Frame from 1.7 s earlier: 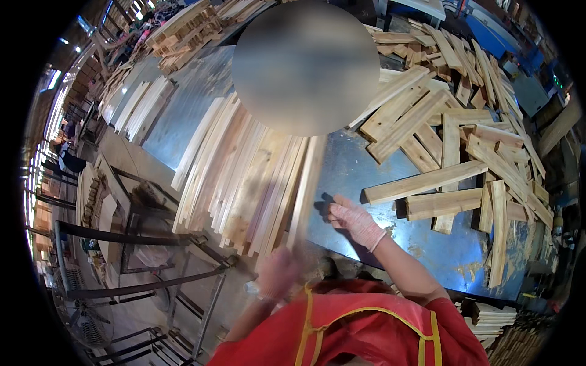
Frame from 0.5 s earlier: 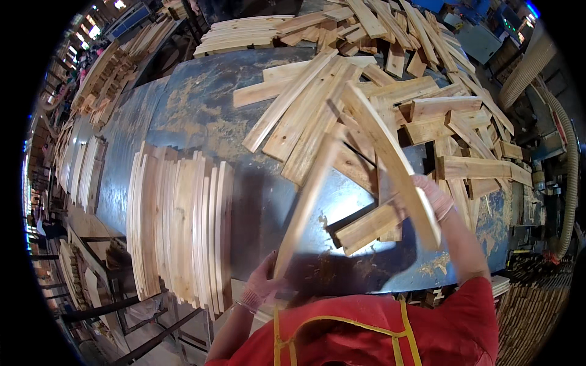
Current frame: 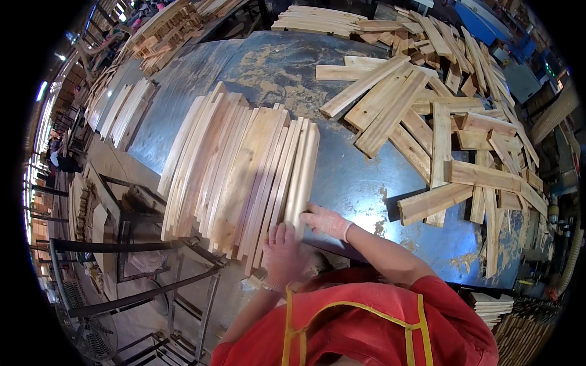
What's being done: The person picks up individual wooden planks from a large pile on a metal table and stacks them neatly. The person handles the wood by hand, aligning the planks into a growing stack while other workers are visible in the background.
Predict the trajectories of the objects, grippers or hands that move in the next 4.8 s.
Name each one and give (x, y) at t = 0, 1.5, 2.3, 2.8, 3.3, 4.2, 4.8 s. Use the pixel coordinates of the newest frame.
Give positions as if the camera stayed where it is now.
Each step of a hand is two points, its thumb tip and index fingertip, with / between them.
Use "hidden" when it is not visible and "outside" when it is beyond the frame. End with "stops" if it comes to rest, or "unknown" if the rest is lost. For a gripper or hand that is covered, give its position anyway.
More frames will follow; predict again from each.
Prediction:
long wooden plank: (296, 183) (288, 199) hidden hidden hidden hidden hidden
light wooden plank: (306, 181) (297, 197) hidden hidden hidden hidden hidden
tan wooden plank: (436, 202) (322, 190) hidden hidden hidden hidden hidden
tan wooden plank: (485, 177) (434, 206) hidden hidden hidden hidden hidden
bundle of wooden planks: hidden hidden (312, 197) (326, 185) (380, 102) (299, 209) (294, 186)
left hand: (303, 249)/(290, 224) (309, 238)/(302, 220) (318, 271)/(314, 258) (329, 183)/(306, 181) (370, 148)/(327, 97) (255, 216)/(237, 189) (255, 210)/(235, 193)
right hand: (301, 216)/(304, 210) (436, 215)/(427, 184) (331, 180)/(332, 172) (344, 181)/(344, 174) (401, 139)/(398, 128) (311, 228)/(315, 211) (298, 208)/(306, 197)

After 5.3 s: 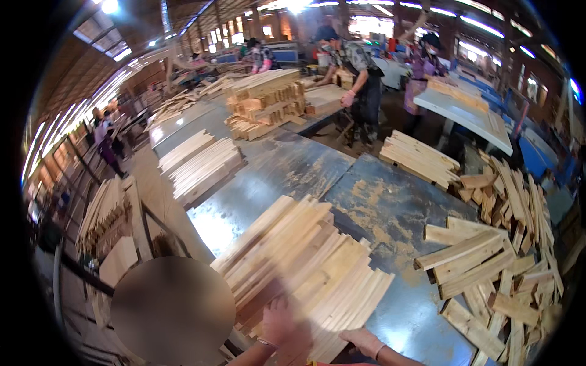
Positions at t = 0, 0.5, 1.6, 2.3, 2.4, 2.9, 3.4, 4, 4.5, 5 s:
bundle of wooden planks: (353, 309) (309, 295) stops
knotty wooden plank: (472, 329) (472, 329) (365, 313) (316, 299) (316, 299) (316, 299) (316, 299) hidden hidden hidden
pale wooden plank: (455, 250) (455, 250) (455, 250) (455, 250) (455, 250) (460, 252) (409, 297) (345, 309) (361, 311) (361, 311)
wide knotty wooden plank: (467, 262) (467, 262) (467, 262) (467, 262) (467, 262) (463, 258) (417, 292) (403, 292) (403, 292) (400, 302)
grainy wooden plank: (476, 274) (476, 274) (476, 274) (476, 274) (476, 274) (489, 269) (430, 312) (356, 304) (358, 313) (358, 313)
yellowish wooden plank: hidden hidden hidden hidden hidden hidden hidden (496, 295) (498, 302) (449, 321)
left hand: (299, 321)/(290, 302) (272, 296)/(264, 278) (344, 337)/(347, 342) (357, 331)/(359, 308) (381, 312)/(384, 288) (435, 290)/(432, 284) (352, 351)/(350, 335) (315, 340)/(312, 325) (332, 328)/(335, 306) (377, 326)/(387, 328)
right hand: (340, 335)/(340, 333) (344, 306)/(348, 299) (384, 330)/(380, 324) (416, 311)/(417, 306) (440, 303)/(441, 299) (457, 288)/(450, 287) (382, 360)/(379, 356) (316, 365)/(316, 360) (479, 311)/(490, 298) (451, 324)/(435, 316)

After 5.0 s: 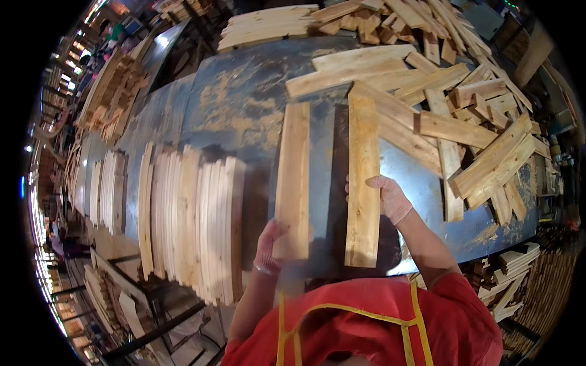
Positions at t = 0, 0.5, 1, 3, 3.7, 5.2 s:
wide knotty wooden plank: (293, 180) (243, 221) (233, 230) (233, 230) hidden hidden
yellowish wooden plank: (363, 180) (265, 225) (375, 188) (241, 228) (241, 228) hidden
tan wooden plank: hidden hidden hidden (407, 139) (356, 138) (236, 227)
yellowish wooden plank: hidden hidden hidden (474, 153) (447, 129) (253, 190)
left hand: (278, 221)/(300, 214) (262, 283)/(245, 267) (293, 253)/(280, 229) (329, 255)/(331, 247) (360, 196)/(339, 185) (275, 238)/(273, 232)
right hand: (373, 180)/(353, 176) (267, 246)/(274, 241) (370, 221)/(373, 192) (427, 118)/(425, 112) (446, 167)/(459, 146) (272, 190)/(271, 179)

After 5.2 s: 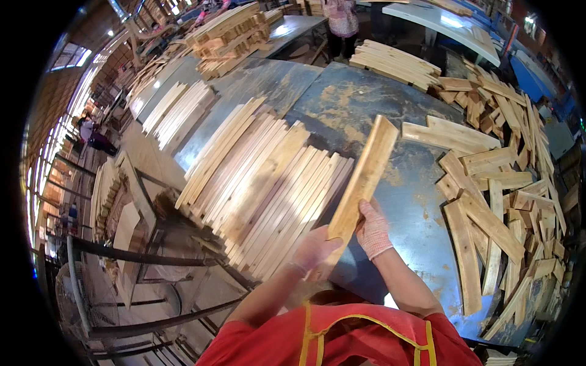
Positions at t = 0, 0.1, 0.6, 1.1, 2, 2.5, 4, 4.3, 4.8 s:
yellowish wooden plank: (360, 190) (349, 185) (300, 178) (237, 165) (225, 160) (234, 165) hidden hidden hidden
long wooden plank: hidden hidden hidden hidden hidden hidden (522, 258) (521, 257) (472, 237)
golden wooden plank: hidden hidden hidden hidden hidden (493, 228) (493, 228) (493, 228) (478, 213)
left hand: (343, 241)/(339, 236) (330, 236)/(327, 233) (249, 199)/(232, 168) (208, 186)/(201, 163) (210, 197)/(204, 170) (306, 249)/(300, 219) (335, 262)/(344, 237) (429, 285)/(436, 266) (428, 272)/(429, 265)
right hand: (365, 201)/(364, 192) (359, 201)/(358, 189) (303, 181)/(314, 171) (241, 160)/(257, 161) (314, 214)/(320, 206) (461, 268)/(474, 261) (495, 264)/(507, 274) (494, 269)/(505, 268) (488, 249)/(501, 229)

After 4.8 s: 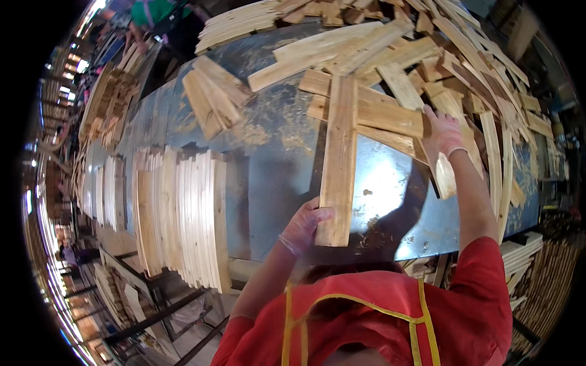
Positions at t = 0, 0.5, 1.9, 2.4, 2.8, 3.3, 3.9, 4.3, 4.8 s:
long wooden plank: (338, 161) (224, 219) (209, 226) hidden hidden hidden hidden hidden hidden
golden wooden plank: (380, 112) (277, 218) (219, 227) hidden hidden hidden hidden hidden hidden
wide wooden plank: (353, 93) (353, 93) (289, 155) (227, 223) (220, 225) hidden hidden hidden hidden
pale wooden plank: (414, 114) (414, 114) (414, 114) (371, 181) (230, 208) (235, 206) stops
knotty wooden plank: (371, 131) (371, 131) (371, 131) (371, 131) (371, 131) (371, 131) (371, 131) (371, 131) (327, 173)
light wooden plank: (223, 80) (223, 80) (223, 80) (223, 80) (223, 80) (218, 79) outside hidden hidden
left hand: (331, 215)/(338, 203) (262, 267)/(255, 254) (319, 216)/(309, 199) (242, 254)/(229, 242) (245, 229)/(233, 216) (238, 224)/(235, 214) (237, 224)/(232, 213) (237, 228)/(231, 215) (244, 225)/(234, 209)
right hand: (423, 143)/(427, 112) (289, 232)/(297, 231) (306, 189)/(309, 168) (366, 199)/(382, 171) (258, 240)/(260, 228) (246, 102)/(249, 81) (323, 34)/(335, 27) (284, 126)/(287, 101) (322, 178)/(338, 156)

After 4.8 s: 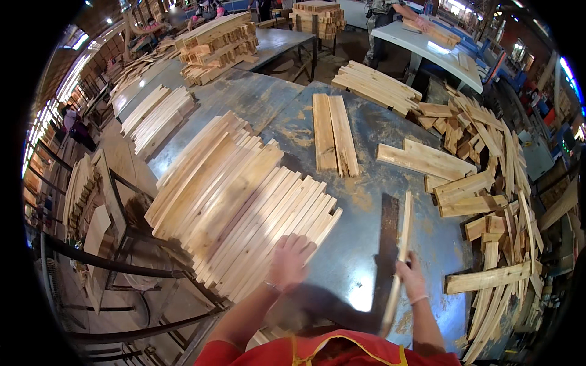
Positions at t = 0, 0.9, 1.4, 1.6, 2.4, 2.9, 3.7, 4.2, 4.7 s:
knotty wooden plank: (399, 263) (324, 239) (324, 239) hidden hidden hidden hidden hidden hidden
split-ended wooden plank: (343, 135) (345, 129) (339, 126) (371, 160) (299, 208) (365, 252) (215, 187) (241, 197) hidden
tan wooden plank: (324, 132) (324, 132) (328, 129) (364, 162) hidden hidden hidden hidden hidden
wide knotty wooden plank: (490, 278) (490, 278) (490, 278) (490, 278) (489, 276) (448, 278) (350, 268) (350, 265) (386, 264)
left hand: (311, 266)/(313, 246) (312, 265)/(319, 253) (308, 267)/(317, 255) (306, 268)/(315, 256) (265, 248)/(257, 225) (340, 278)/(331, 271) (197, 213)/(194, 210) (245, 235)/(238, 212) (357, 294)/(360, 275)
right hand: (396, 264)/(409, 253) (341, 174)/(354, 155) (341, 172)/(354, 149) (376, 204)/(382, 183) (449, 280)/(463, 271) (439, 293)/(439, 283) (369, 285)/(378, 264) (337, 277)/(346, 273) (386, 306)/(385, 295)

